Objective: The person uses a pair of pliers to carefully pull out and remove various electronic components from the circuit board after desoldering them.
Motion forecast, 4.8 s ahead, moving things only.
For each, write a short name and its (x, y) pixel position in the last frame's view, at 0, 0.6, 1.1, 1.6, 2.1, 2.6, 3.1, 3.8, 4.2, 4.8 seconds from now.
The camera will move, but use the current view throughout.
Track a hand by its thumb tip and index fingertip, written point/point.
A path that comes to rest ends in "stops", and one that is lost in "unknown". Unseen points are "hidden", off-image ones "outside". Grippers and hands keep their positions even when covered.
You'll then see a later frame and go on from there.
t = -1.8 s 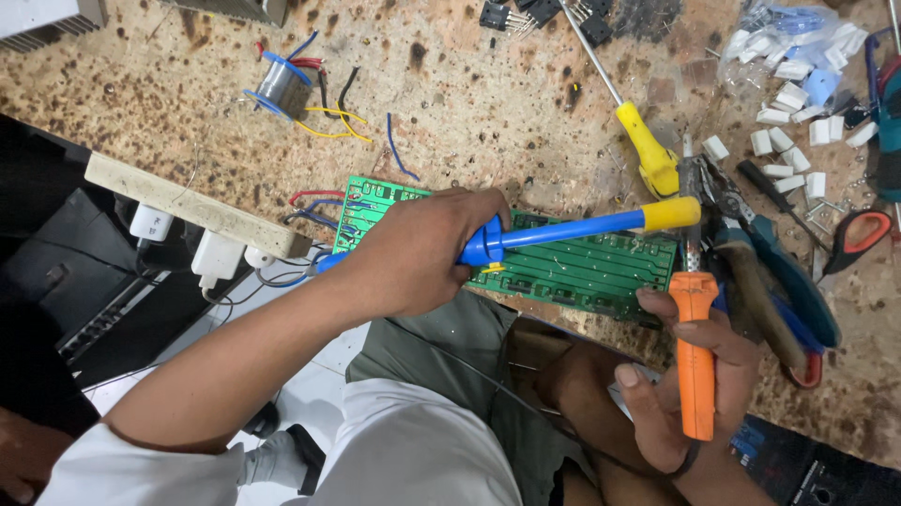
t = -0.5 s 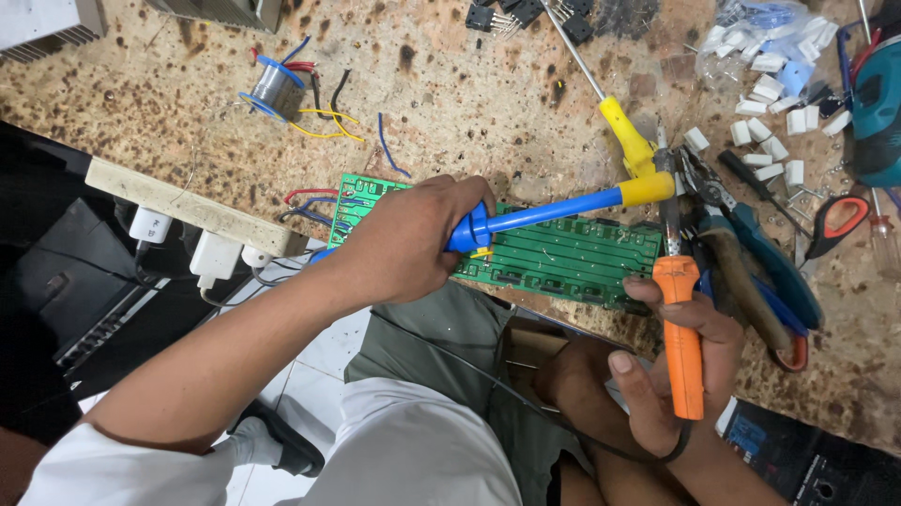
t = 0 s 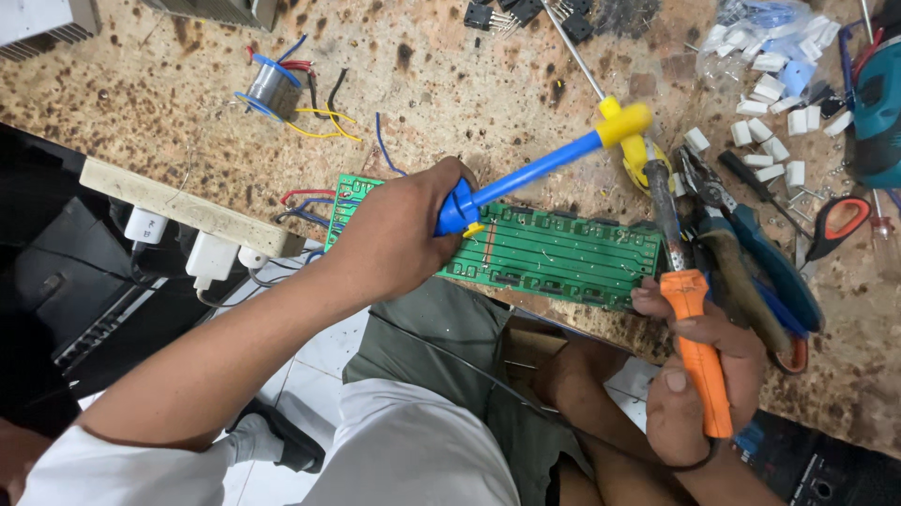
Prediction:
blue and yellow desoldering pump: (459, 211) (478, 213) (466, 228) (462, 219) (464, 204) (465, 208) (466, 206) (468, 207) (468, 209) (471, 221)
orange-handled soldering iron: (684, 295) (747, 296) (748, 308) (741, 338) (694, 320) (621, 304) (615, 305) (611, 311) (609, 314) (610, 320)
left hand: (446, 243)/(458, 209) (444, 232)/(471, 203) (457, 245)/(473, 211) (446, 232)/(466, 201) (446, 227)/(467, 192) (446, 230)/(467, 200) (451, 227)/(465, 201) (453, 227)/(471, 207) (451, 231)/(473, 213) (452, 235)/(482, 206)
right hand: (681, 371)/(686, 329) (728, 377)/(748, 331) (752, 395)/(752, 345) (793, 398)/(771, 401) (785, 355)/(722, 341) (692, 332)/(647, 328) (680, 341)/(641, 331) (672, 344)/(638, 341) (669, 351)/(634, 348) (670, 353)/(634, 351)

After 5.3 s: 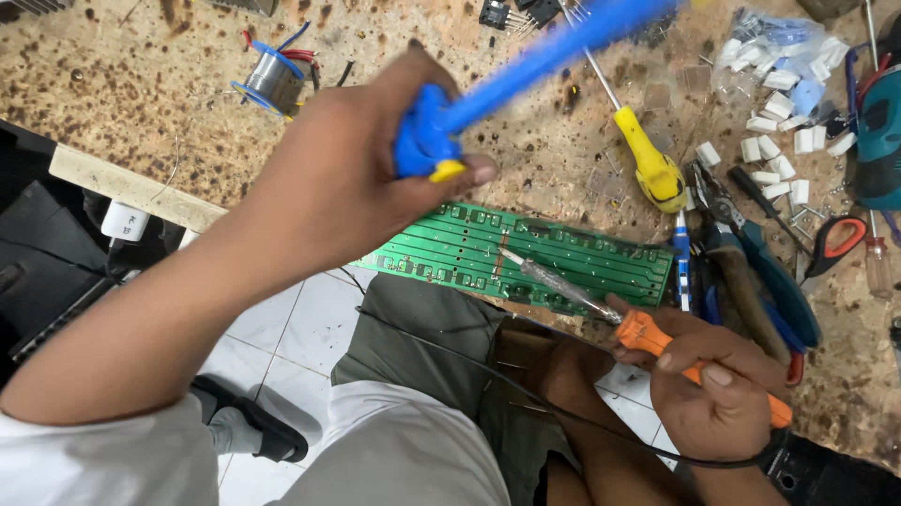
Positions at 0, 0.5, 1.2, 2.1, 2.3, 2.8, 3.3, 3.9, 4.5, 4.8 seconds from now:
blue and yellow desoldering pump: (429, 136) (312, 175) (278, 209) (290, 203) (292, 203) (299, 202) (313, 218) (207, 293) (480, 455) (568, 453)
orange-handled soldering iron: (641, 332) (635, 325) (636, 313) (640, 309) (640, 308) (643, 302) (642, 302) (681, 325) (652, 378) (578, 388)
left hand: (487, 180)/(447, 118) (347, 187)/(344, 148) (226, 248)/(283, 180) (241, 231)/(297, 178) (242, 230)/(297, 178) (250, 228)/(300, 176) (271, 244)/(313, 191) (212, 291)/(244, 246) (470, 475)/(491, 421) (569, 433)/(565, 397)
right hand: (701, 370)/(661, 364) (698, 362)/(656, 355) (704, 348)/(667, 341) (715, 337)/(669, 335) (715, 332)/(671, 335) (719, 330)/(678, 326) (718, 330)/(678, 330) (766, 377)/(710, 360) (704, 484)/(685, 447) outside/(608, 464)

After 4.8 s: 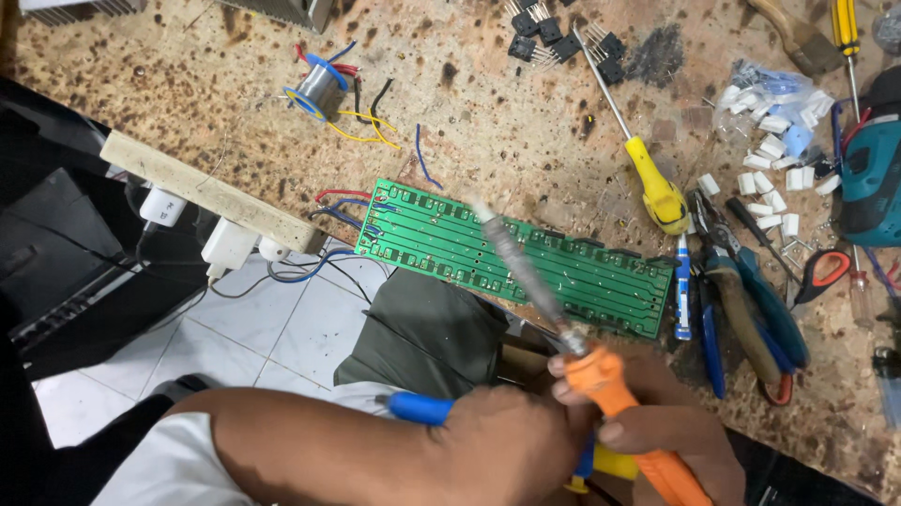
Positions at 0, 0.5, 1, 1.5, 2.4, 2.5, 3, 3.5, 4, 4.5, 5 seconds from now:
blue and yellow desoldering pump: (574, 453) (447, 345) (374, 248) (306, 269) (363, 174) (377, 173) (406, 166) (378, 201) (463, 396) (494, 433) (571, 460)
orange-handled soldering iron: (597, 374) (682, 325) (623, 293) (576, 394) (565, 397) (562, 394) (557, 391) (556, 438) (751, 409) (639, 422) (625, 425)
left hand: (577, 432)/(572, 401) (454, 365)/(464, 326) (390, 256)/(386, 219) (363, 253)/(332, 230) (330, 218)/(361, 144) (345, 216)/(373, 141) (382, 193)/(407, 142) (378, 201)/(390, 175) (456, 421)/(489, 364) (477, 446)/(486, 406) (544, 428)/(533, 431)
right hand: (637, 478)/(622, 443) (667, 382)/(676, 360) (604, 325)/(604, 314) (577, 444)/(568, 411) (568, 449)/(556, 414) (561, 444)/(553, 411) (558, 432)/(548, 406) (553, 460)/(563, 444) (738, 405)/(674, 382) (656, 476)/(611, 444) (628, 467)/(579, 414)

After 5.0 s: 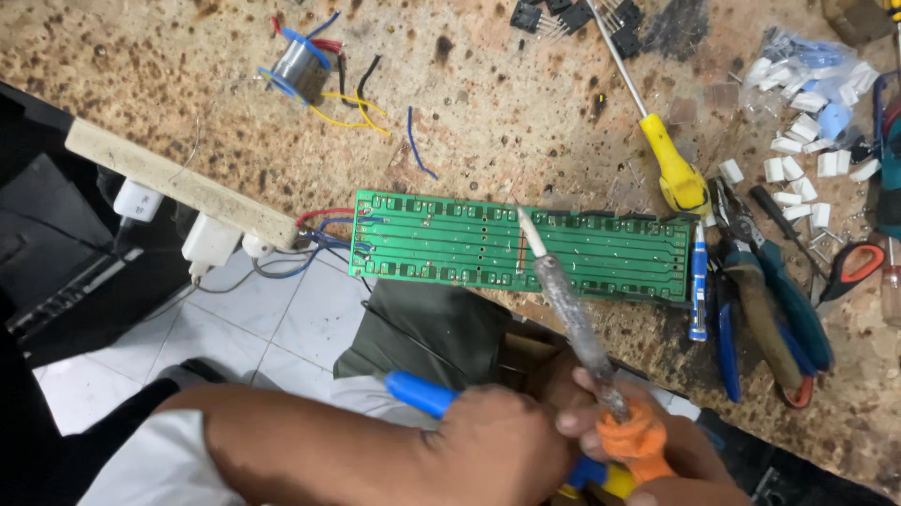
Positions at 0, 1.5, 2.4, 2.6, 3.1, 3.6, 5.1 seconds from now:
blue and yellow desoldering pump: (574, 468) (432, 302) (334, 226) (339, 219) (379, 213) (424, 408) (436, 337)
orange-handled soldering iron: (633, 439) (658, 287) (658, 284) (659, 285) (657, 280) (836, 349) (687, 321)
left hand: (546, 433)/(534, 436) (480, 310)/(455, 289) (295, 281)/(338, 198) (305, 265)/(346, 190) (376, 244)/(395, 198) (461, 448)/(444, 401) (456, 332)/(472, 360)
right hand: (636, 486)/(584, 422) (711, 293)/(682, 287) (710, 285)/(682, 281) (709, 285)/(682, 282) (709, 281)/(680, 277) (854, 446)/(791, 377) (739, 334)/(711, 325)

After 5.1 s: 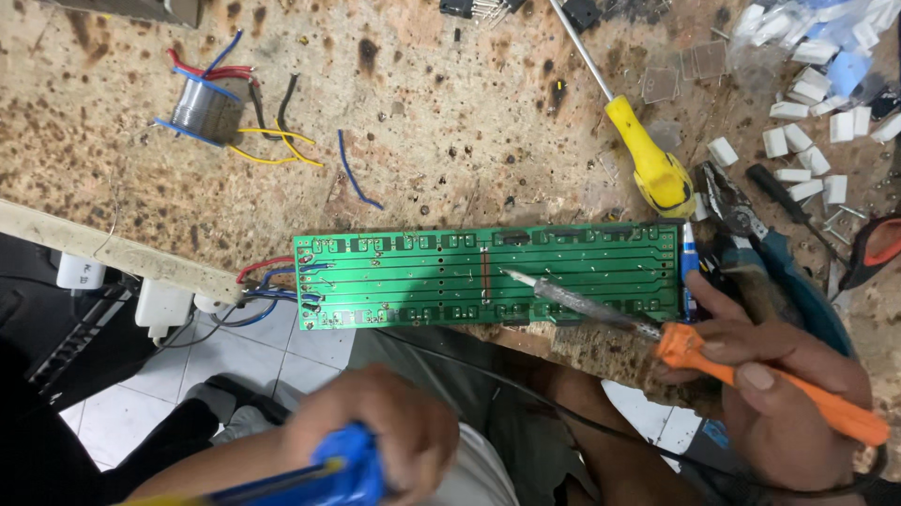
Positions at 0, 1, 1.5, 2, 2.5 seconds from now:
blue and yellow desoldering pump: (342, 468) (261, 269) (269, 270) (307, 276) (225, 429)
orange-handled soldering iron: (680, 346) (687, 320) (687, 314) (688, 313) (746, 349)
left hand: (357, 472)/(399, 474) (207, 353)/(283, 246) (198, 361)/(293, 241) (255, 370)/(330, 255) outside/(294, 353)
right hand: (740, 362)/(708, 348) (747, 324)/(712, 309) (747, 318)/(713, 305) (746, 320)/(716, 305) (821, 373)/(777, 343)

